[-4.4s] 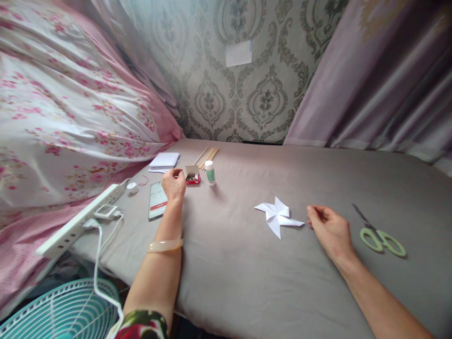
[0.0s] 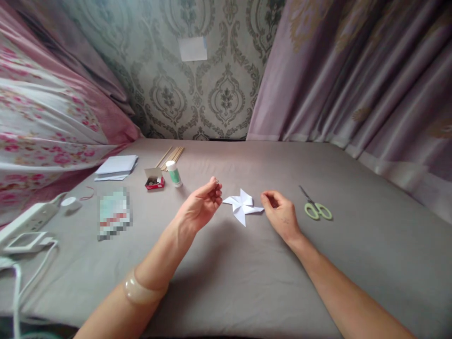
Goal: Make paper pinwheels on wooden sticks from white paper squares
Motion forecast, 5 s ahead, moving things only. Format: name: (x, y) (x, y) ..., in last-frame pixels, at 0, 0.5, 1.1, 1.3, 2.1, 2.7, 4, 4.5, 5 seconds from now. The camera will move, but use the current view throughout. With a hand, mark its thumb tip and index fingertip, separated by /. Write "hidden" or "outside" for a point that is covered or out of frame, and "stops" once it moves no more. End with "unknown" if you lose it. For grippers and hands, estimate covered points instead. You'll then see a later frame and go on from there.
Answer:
white paper pinwheel: (242, 205) (242, 205) (242, 205) (242, 205) (243, 207) (245, 205) (250, 195) stops
small metal thumbtack: (217, 182) (245, 205) (246, 207) (257, 199) (258, 197) (257, 197) (253, 198) stops
left hand: (219, 178)/(216, 183) (247, 201)/(245, 206) (248, 204)/(248, 210) (243, 200)/(242, 204) (237, 200)/(234, 199) (241, 199)/(235, 199) (251, 194)/(245, 194) (253, 197)/(250, 194) (254, 197)/(252, 195)
right hand: (261, 195)/(260, 197) (248, 209)/(246, 210) (247, 208)/(248, 212) (256, 198)/(257, 200) (257, 197)/(258, 196) (257, 197)/(258, 198) (257, 199)/(253, 200) stops

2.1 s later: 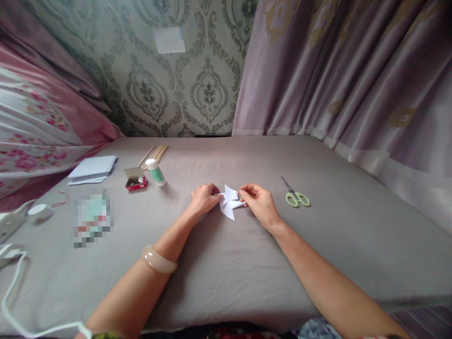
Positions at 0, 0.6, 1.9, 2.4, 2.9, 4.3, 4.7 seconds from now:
white paper pinwheel: (229, 202) (229, 200) (232, 190) stops
left hand: (221, 196)/(220, 194) (224, 193)/(219, 195) (231, 188)/(227, 189) (233, 191)/(232, 189) (234, 191)/(233, 189) (237, 198)/(237, 192) (236, 198)/(236, 193)

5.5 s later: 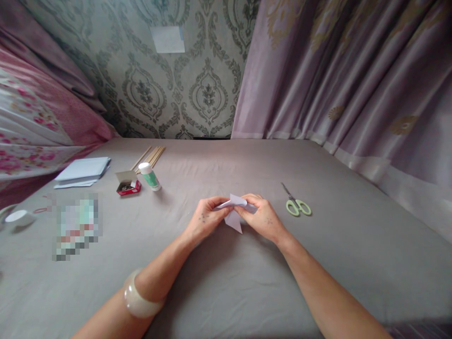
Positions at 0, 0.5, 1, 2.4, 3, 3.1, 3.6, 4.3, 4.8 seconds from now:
left hand: (237, 208)/(237, 205) (236, 208)/(236, 204) (234, 208)/(233, 203) (232, 204)/(232, 206) (233, 207)/(233, 205) (233, 206)/(233, 205) (233, 206)/(232, 207) (235, 208)/(230, 211) (234, 209)/(230, 213)

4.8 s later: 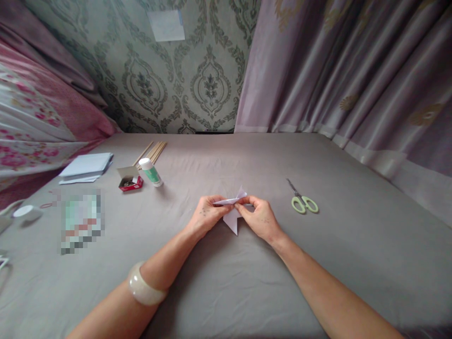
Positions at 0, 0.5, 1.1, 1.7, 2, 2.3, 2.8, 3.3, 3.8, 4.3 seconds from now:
white paper pinwheel: (233, 205) (233, 205) (233, 202) (240, 196) (235, 203) stops
left hand: (236, 206)/(233, 209) (237, 206)/(232, 210) (235, 204)/(233, 203) (238, 202)/(234, 199) (233, 205)/(234, 199) (231, 205)/(235, 200) stops
right hand: (235, 203)/(235, 204) (235, 204)/(235, 205) (238, 200)/(236, 196) (238, 199)/(241, 197) (243, 199)/(243, 201) (243, 200)/(239, 201) (243, 202)/(238, 203) (242, 203)/(238, 203) (243, 202)/(238, 204) (245, 202)/(239, 204)

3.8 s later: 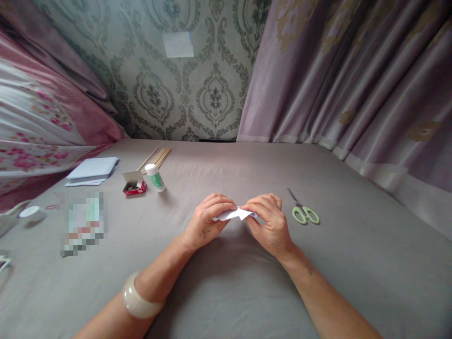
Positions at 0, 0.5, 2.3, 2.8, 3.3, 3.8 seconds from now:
white paper pinwheel: (237, 214) (238, 214) (249, 196) (250, 197) (247, 200) (247, 202)
left hand: (235, 215)/(240, 211) (234, 214)/(239, 210) (210, 181)/(208, 181) (209, 171)/(208, 167) (193, 164)/(188, 159) (149, 126)/(152, 127)
right hand: (244, 210)/(240, 212) (247, 210)/(241, 212) (250, 197)/(251, 197) (249, 199)/(253, 198) (246, 200)/(249, 199) (246, 203)/(250, 200)

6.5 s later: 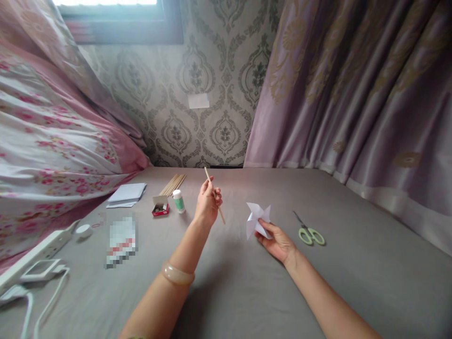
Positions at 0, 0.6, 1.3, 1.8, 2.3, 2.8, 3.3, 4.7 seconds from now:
white paper pinwheel: (258, 219) (262, 180) (259, 175) (261, 173) (263, 177) (264, 175) (262, 178) (248, 173)
wooden stick: (215, 195) (234, 196) (239, 194) (239, 192) (245, 185) (245, 184) (246, 185) (234, 202)
left hand: (215, 180)/(214, 178) (238, 179)/(236, 177) (244, 174)/(242, 172) (249, 177)/(245, 172) (254, 179)/(251, 173) (252, 176)/(254, 172) (254, 178)/(256, 175) (247, 186)/(244, 181)
right hand: (257, 221)/(261, 219) (260, 181)/(263, 182) (256, 171)/(257, 180) (259, 170)/(260, 178) (262, 172)/(260, 177) (263, 170)/(260, 177) (257, 175)/(261, 180) (248, 173)/(248, 172)

